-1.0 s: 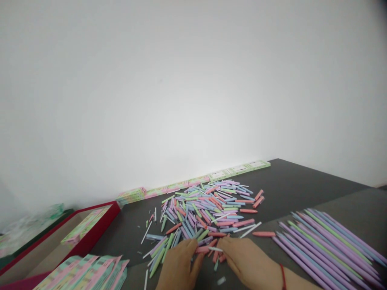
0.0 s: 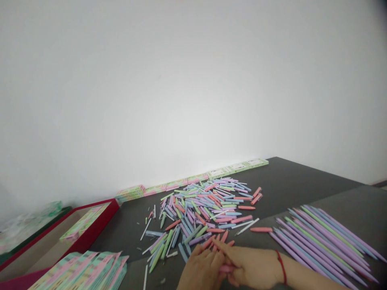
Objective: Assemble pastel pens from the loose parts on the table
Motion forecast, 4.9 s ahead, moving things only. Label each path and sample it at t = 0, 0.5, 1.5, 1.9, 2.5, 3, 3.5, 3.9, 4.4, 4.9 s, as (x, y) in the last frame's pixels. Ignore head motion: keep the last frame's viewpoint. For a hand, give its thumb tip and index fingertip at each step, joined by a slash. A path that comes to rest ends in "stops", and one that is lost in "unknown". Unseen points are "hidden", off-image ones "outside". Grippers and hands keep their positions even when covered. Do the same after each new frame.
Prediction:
pink pen: (225, 268) (232, 276) (214, 252) (216, 256) (216, 255) (216, 259) (215, 262) (215, 262) (217, 267) (205, 238)
left hand: (223, 272)/(224, 267) (226, 278)/(233, 271) (208, 260)/(212, 251) (212, 259)/(213, 262) (211, 260)/(213, 261) (214, 261)/(218, 247) (215, 263)/(220, 246) (215, 264)/(220, 243) (213, 270)/(219, 248) (194, 230)/(194, 228)

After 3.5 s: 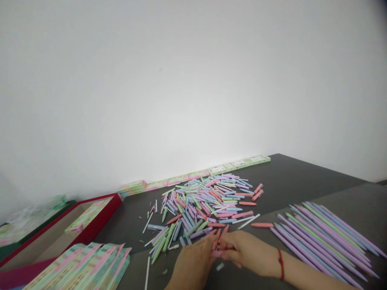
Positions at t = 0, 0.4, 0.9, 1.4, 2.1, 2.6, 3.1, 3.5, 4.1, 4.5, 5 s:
pink pen: (216, 255) (215, 255) (217, 260) (206, 232) (208, 245) (209, 247) (204, 258) (204, 252) (284, 252) (290, 250) (290, 250)
green pen barrel half: hidden hidden hidden hidden hidden hidden (243, 246) (243, 246) (243, 246) (241, 262) (228, 244)
left hand: (216, 256)/(220, 240) (215, 256)/(220, 237) (213, 262)/(219, 242) (195, 224)/(195, 223) (204, 233)/(207, 244) (205, 235)/(207, 246) (184, 224)/(187, 234) (184, 222)/(189, 224) (179, 223)/(184, 224) (201, 237)/(203, 248) (216, 273)/(218, 264)
right hand: (221, 257)/(223, 258) (219, 256)/(222, 259) (220, 264)/(226, 273) (216, 236)/(212, 246) (218, 251)/(222, 271) (215, 255)/(219, 270) (209, 266)/(211, 284) (215, 271)/(215, 277) (307, 269)/(303, 271) (266, 267)/(253, 255) (236, 248)/(227, 240)

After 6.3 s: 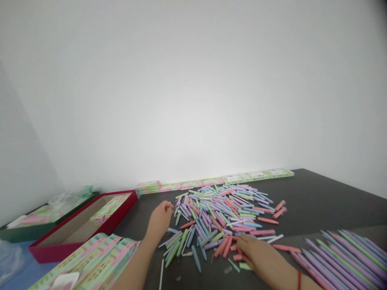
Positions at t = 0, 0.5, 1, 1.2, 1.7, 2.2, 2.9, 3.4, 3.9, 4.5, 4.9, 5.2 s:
left hand: (171, 208)/(173, 210) (167, 210)/(165, 208) (171, 208)/(168, 206) (184, 210)/(183, 214) (230, 274)/(230, 273) (216, 254)/(221, 255) (232, 289)/(238, 285) (211, 257)/(216, 258) (213, 255)/(221, 255) (215, 257)/(224, 259) (207, 245)/(212, 246) (207, 246)/(212, 248)
right hand: (242, 252)/(237, 254) (243, 254)/(236, 255) (241, 252)/(238, 255) (241, 255)/(238, 254) (240, 258)/(240, 255) (245, 250)/(237, 247) (250, 250)/(240, 247) (239, 254)/(231, 259) (233, 252)/(230, 252) unknown

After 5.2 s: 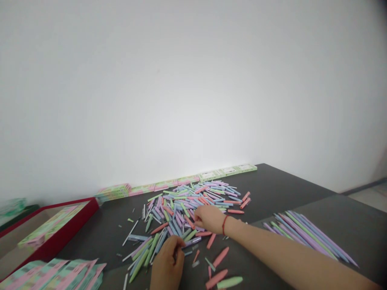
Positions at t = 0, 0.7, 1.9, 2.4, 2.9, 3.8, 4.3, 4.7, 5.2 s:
pink pen barrel half: hidden (179, 238) (172, 235) (163, 233) (141, 238) (151, 239) (173, 241) (179, 254) (178, 256)
left hand: (178, 249)/(184, 250) (181, 244)/(186, 248) (181, 236)/(177, 247) (172, 231)/(173, 246) (146, 239)/(139, 255) (151, 238)/(149, 246) (185, 236)/(182, 248) (196, 254)/(194, 258) (192, 247)/(192, 255)
right hand: (196, 225)/(198, 223) (210, 246)/(204, 249) (205, 251)/(199, 246) (205, 235)/(208, 240) (205, 248)/(205, 252) (195, 254)/(194, 260) (199, 237)/(192, 238) (207, 246)/(199, 247) (210, 244)/(204, 247)

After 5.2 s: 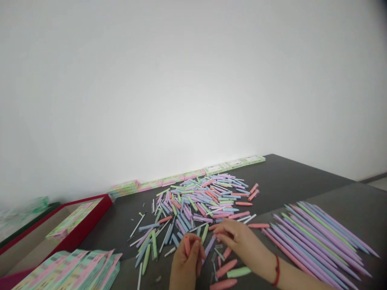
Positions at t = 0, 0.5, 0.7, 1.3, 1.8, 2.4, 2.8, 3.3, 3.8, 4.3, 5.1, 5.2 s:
pink pen barrel half: (187, 246) (190, 247) (189, 249) (193, 250) (195, 249) (194, 248) (192, 248) (191, 247) (193, 251) stops
small pink pen plunger: (219, 262) (219, 262) (218, 265) (213, 248) (217, 243) (214, 247) (213, 243) (210, 249) stops
left hand: (200, 238)/(200, 246) (204, 244)/(205, 241) (204, 242)/(206, 242) (207, 247)/(208, 250) (207, 245)/(208, 248) (205, 242)/(206, 247) (204, 242)/(205, 247) (204, 241)/(205, 248) (205, 244)/(207, 251) (207, 248)/(209, 254) (207, 245)/(208, 256) (209, 245)/(210, 258)
right hand: (218, 236)/(213, 239) (217, 249)/(214, 255) (218, 260)/(217, 265) (226, 250)/(221, 250) (226, 243)/(223, 245) (217, 247)/(215, 247) (215, 243)/(213, 247) (215, 247)/(213, 253) (215, 246)/(212, 258) (220, 247)/(216, 255) (214, 248)/(215, 257) (213, 250)/(215, 260)

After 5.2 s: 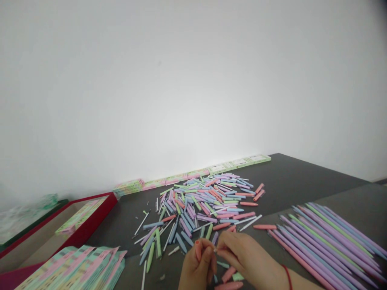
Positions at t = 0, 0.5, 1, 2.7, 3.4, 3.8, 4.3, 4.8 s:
pink pen barrel half: (198, 251) (198, 250) (202, 255) hidden (190, 235) (187, 244) (183, 257) (178, 271)
white pen refill: (250, 223) (250, 223) (250, 223) (250, 223) (250, 223) (250, 223) (244, 228) (229, 259)
left hand: (213, 245)/(214, 258) (211, 243)/(213, 257) (215, 249)/(213, 260) (207, 251)/(210, 260) (192, 238)/(197, 247) (202, 255)/(206, 261) (197, 262)/(205, 266) (222, 253)/(222, 252)
right hand: (218, 251)/(219, 260) (219, 248)/(215, 254) (218, 254)/(221, 267) (226, 243)/(215, 245) (229, 254)/(230, 261) (236, 237)/(229, 239) (248, 222)/(240, 223) (227, 253)/(225, 253)

